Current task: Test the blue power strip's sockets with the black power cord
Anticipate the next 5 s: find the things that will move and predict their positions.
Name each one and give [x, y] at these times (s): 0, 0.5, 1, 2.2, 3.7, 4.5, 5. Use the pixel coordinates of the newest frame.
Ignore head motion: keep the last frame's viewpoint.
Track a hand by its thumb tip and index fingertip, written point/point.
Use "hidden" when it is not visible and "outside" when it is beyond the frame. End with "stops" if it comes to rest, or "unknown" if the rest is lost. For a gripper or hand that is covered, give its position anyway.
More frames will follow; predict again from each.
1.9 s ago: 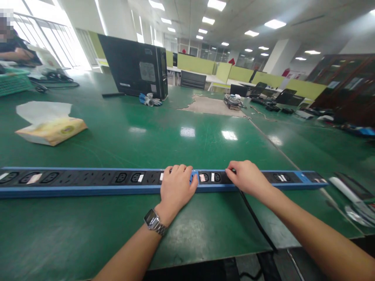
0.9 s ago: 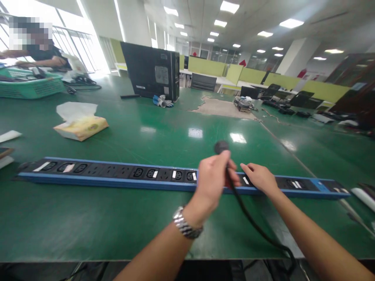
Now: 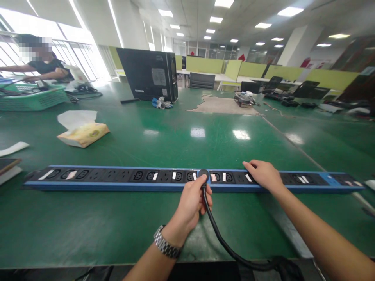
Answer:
black power cord with plug: [203, 175] [204, 176] [158, 169] [208, 177] [240, 176] [287, 176] [307, 176]
left hand: [206, 173]/[211, 191] [210, 175]/[214, 190] [155, 165]/[153, 182] [196, 179]/[194, 162] [193, 187]/[191, 166] stops
right hand: [244, 162]/[247, 171] [244, 162]/[247, 170] [244, 162]/[248, 170] [209, 169]/[209, 171] [239, 170]/[242, 173] [285, 174]/[284, 175] unknown

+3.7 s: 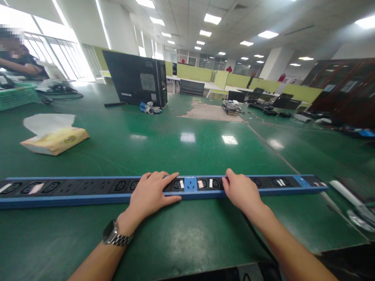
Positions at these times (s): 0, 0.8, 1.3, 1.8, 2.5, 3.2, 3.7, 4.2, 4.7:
black power cord with plug: [226, 183] [268, 180] [284, 180] [299, 179] [287, 177] [273, 175] [231, 182] [228, 185] [205, 154]
right hand: [225, 177]/[228, 180] [265, 179]/[265, 180] unknown

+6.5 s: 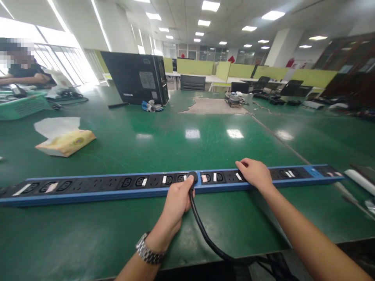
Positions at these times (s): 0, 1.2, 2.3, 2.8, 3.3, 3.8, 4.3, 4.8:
black power cord with plug: [192, 179] [235, 176] [277, 170] [316, 151] [309, 161] [304, 169] [303, 161] [276, 170]
left hand: [194, 172]/[194, 195] [186, 172]/[184, 171] stops
right hand: [238, 161]/[240, 166] [232, 170]/[232, 176] [272, 165]/[278, 169] [305, 151]/[306, 155] unknown

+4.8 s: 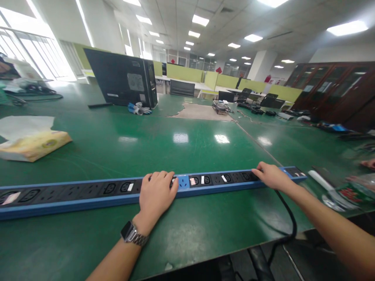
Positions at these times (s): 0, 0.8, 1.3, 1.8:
black power cord with plug: [255, 174] [219, 177] [217, 181] [232, 158]
left hand: [176, 180]/[174, 176] [177, 180]/[174, 177] [210, 196]/[209, 194] [211, 141]/[228, 169]
right hand: [254, 168]/[259, 172] [218, 170]/[223, 176] [217, 162]/[223, 172] [220, 166]/[224, 173]

